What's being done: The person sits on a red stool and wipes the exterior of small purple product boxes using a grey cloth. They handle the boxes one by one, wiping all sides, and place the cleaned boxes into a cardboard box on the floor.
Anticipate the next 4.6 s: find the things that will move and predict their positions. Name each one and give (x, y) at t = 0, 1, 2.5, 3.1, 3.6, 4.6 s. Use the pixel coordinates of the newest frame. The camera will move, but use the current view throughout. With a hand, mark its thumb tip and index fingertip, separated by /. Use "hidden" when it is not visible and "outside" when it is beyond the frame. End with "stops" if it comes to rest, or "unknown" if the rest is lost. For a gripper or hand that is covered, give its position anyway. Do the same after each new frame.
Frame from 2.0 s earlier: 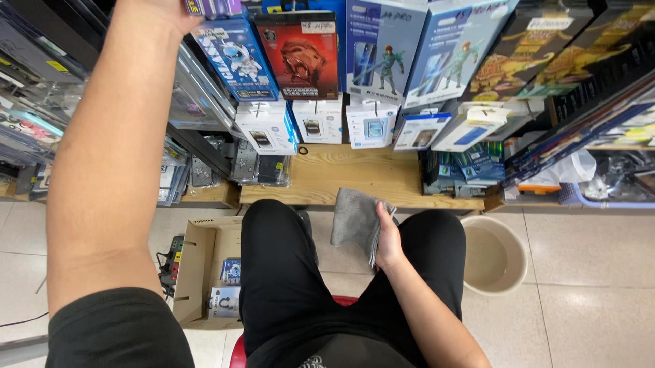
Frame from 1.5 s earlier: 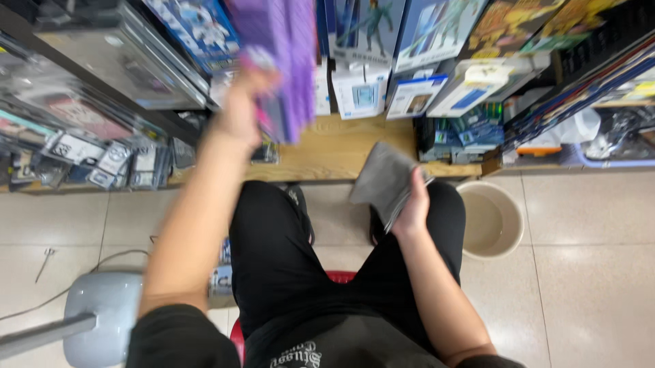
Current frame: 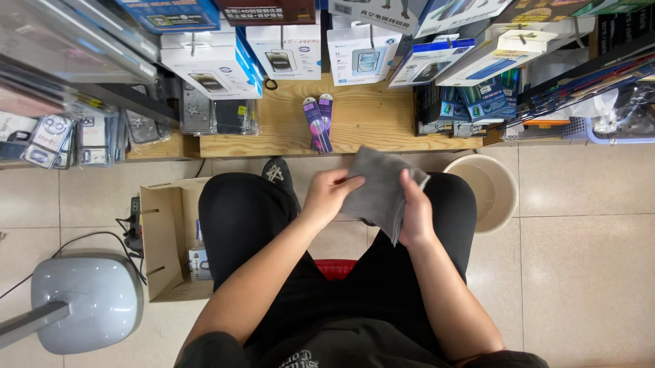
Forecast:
grey cloth: (381, 189) (410, 170) (362, 324) (351, 365) (415, 298) outside
small purple product box: (315, 126) (315, 120) (345, 332) (326, 321) (344, 348) outside
left hand: (364, 179)/(355, 178) (331, 135)/(322, 142) (344, 326)/(354, 275) outside/(316, 317) outside/(332, 327) outside/(340, 336)
right hand: (400, 169)/(385, 170) (445, 161)/(423, 153) outside/(354, 292) outside/(342, 349) (453, 354)/(436, 303) outside

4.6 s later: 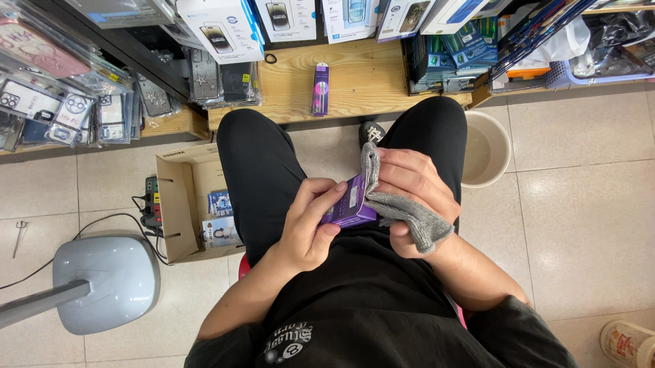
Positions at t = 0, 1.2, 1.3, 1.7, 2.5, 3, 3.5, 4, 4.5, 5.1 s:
grey cloth: (397, 204) (383, 216) (381, 223) (386, 175) (374, 200) (365, 179) (373, 181) (372, 180) (379, 168) (305, 213)
small purple product box: (348, 204) (343, 197) (341, 202) (335, 203) (328, 216) (339, 185) (316, 181) (314, 183) (324, 189) (284, 140)
left hand: (334, 225)/(344, 183) (331, 216)/(346, 170) (330, 220)/(347, 174) (323, 207)/(339, 169) (322, 207)/(343, 182) (335, 194)/(335, 159) (337, 189)/(349, 171) (341, 189)/(352, 169) (327, 182)/(319, 148) (262, 142)/(262, 112)
right hand: (398, 241)/(367, 188) (375, 241)/(352, 199) (375, 254)/(352, 210) (409, 178)/(373, 157) (409, 227)/(351, 198) (381, 198)/(344, 166) (387, 182)/(362, 158) (385, 176)/(363, 158) (405, 190)/(400, 173) (308, 265)/(289, 216)

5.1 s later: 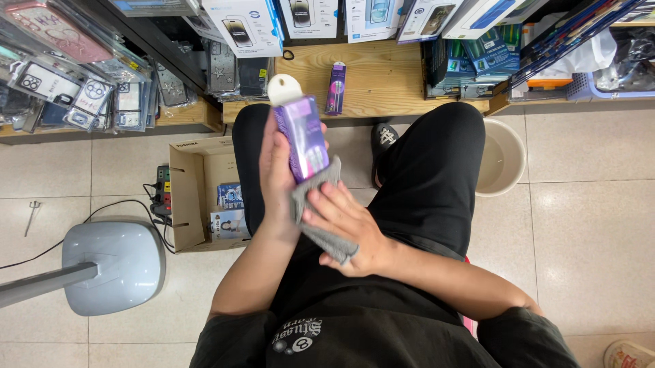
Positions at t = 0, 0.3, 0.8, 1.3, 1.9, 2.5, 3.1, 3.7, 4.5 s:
grey cloth: (319, 213) (336, 162) (357, 201) (321, 192) (362, 195) (372, 168) (360, 174) (362, 213) (333, 227)
small purple product box: (303, 138) (332, 192) (281, 140) (312, 146) (272, 139) (342, 176) (332, 177) (284, 154) (280, 145)
left hand: (281, 138)/(282, 109) (320, 151)/(327, 122) (250, 124)/(248, 99) (298, 151)/(294, 121) (239, 119)/(245, 102) (313, 163)/(333, 149) (304, 166)/(306, 131) (248, 129)/(252, 114) (245, 121)/(248, 108)
right hand: (319, 264)/(303, 214) (326, 213)/(324, 145) (385, 205)/(374, 184) (317, 237)/(305, 177) (396, 212)/(376, 192) (370, 200)/(346, 144) (357, 208)/(351, 145) (385, 225)/(371, 223) (335, 262)/(318, 208)

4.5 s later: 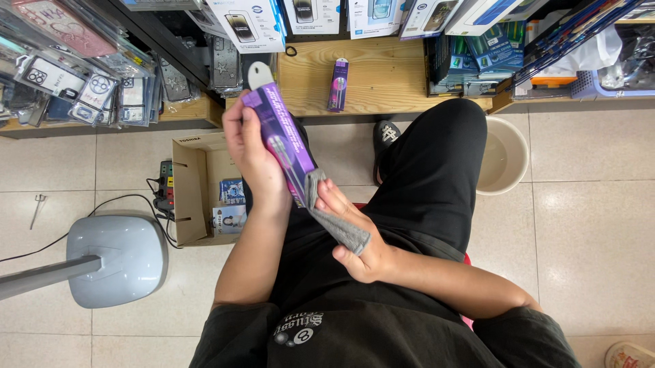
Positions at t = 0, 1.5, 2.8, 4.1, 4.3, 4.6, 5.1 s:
grey cloth: (333, 220) (367, 190) (349, 180) (346, 218) (346, 202) (354, 167) (343, 210)
small purple product box: (281, 138) (300, 154) (332, 197) (275, 145) (303, 165) (331, 188) (265, 135)
left hand: (247, 113)/(250, 102) (280, 138)/(292, 97) (328, 164)/(323, 138) (239, 109)/(246, 105) (282, 130)/(283, 125) (322, 156)/(324, 149) (231, 105)/(229, 94)
right hand: (334, 254)/(318, 201) (392, 190)/(366, 165) (355, 221)/(335, 155) (357, 245)/(329, 203) (352, 229)/(326, 181) (354, 196)/(339, 133) (349, 233)/(326, 185)

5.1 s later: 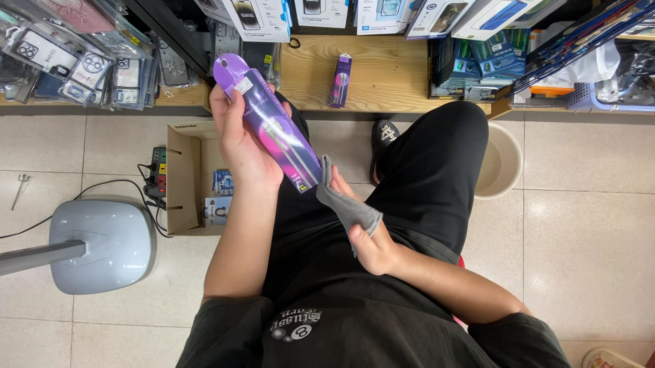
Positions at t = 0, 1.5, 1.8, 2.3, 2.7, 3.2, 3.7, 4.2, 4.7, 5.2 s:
grey cloth: (346, 205) (323, 207) (353, 161) (363, 162) (318, 202) (363, 184) (330, 198) (340, 208) (356, 170) (363, 186)
small purple product box: (270, 125) (312, 140) (337, 197) (346, 208) (302, 137) (301, 157) (312, 161) (280, 139) (304, 179) (296, 175)
left hand: (238, 91)/(236, 80) (291, 129)/(294, 101) (331, 164)/(339, 139) (344, 189)/(358, 164) (278, 140)/(287, 109) (279, 141)/(283, 116) (298, 155)/(303, 124) (269, 129)/(233, 86) (351, 171)/(327, 160) (341, 170)/(330, 169)
right hand: (352, 228)/(330, 179) (318, 246)/(309, 195) (346, 193)/(343, 128) (365, 193)/(355, 126) (314, 251)/(300, 202) (381, 179)/(358, 157) (325, 239)/(317, 179) (353, 217)/(320, 189) (343, 222)/(336, 157) (365, 219)/(339, 162)

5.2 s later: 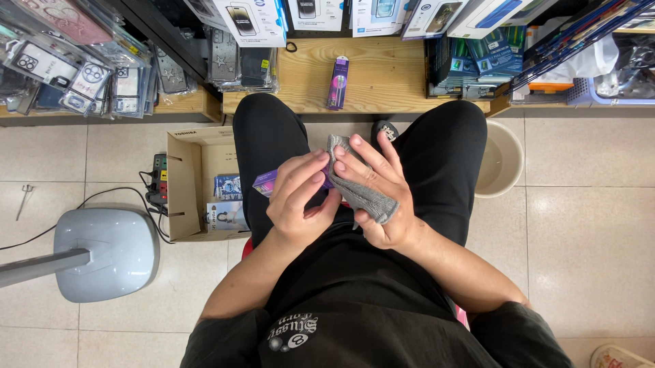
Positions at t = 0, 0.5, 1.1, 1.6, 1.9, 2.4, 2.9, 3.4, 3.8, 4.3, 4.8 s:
grey cloth: (358, 189) (388, 179) (313, 207) (356, 189) (372, 177) (366, 184) (338, 189) (384, 137) (378, 167) (349, 146) (339, 194)
small purple product box: (292, 180) (316, 166) (290, 127) (276, 136) (314, 164) (293, 161) (316, 112) (360, 177) (325, 144) (343, 182) (331, 123)
left hand: (337, 173)/(325, 173) (333, 167)/(309, 154) (263, 116)/(279, 101) (243, 143)/(261, 115) (352, 177)/(324, 139) (340, 172)/(313, 140) (306, 158)/(308, 122) (358, 188)/(366, 147) (337, 158)/(330, 137) (334, 169)/(348, 142) (316, 164)/(328, 130)
right hand: (361, 223)/(335, 166) (429, 159)/(397, 169) (307, 249)/(296, 201) (382, 174)/(363, 163) (390, 154)/(366, 140) (383, 164)/(364, 151) (325, 228)/(314, 179) (381, 163)/(377, 103) (381, 200)/(363, 142) (339, 180)/(340, 124) (329, 227)/(328, 176)

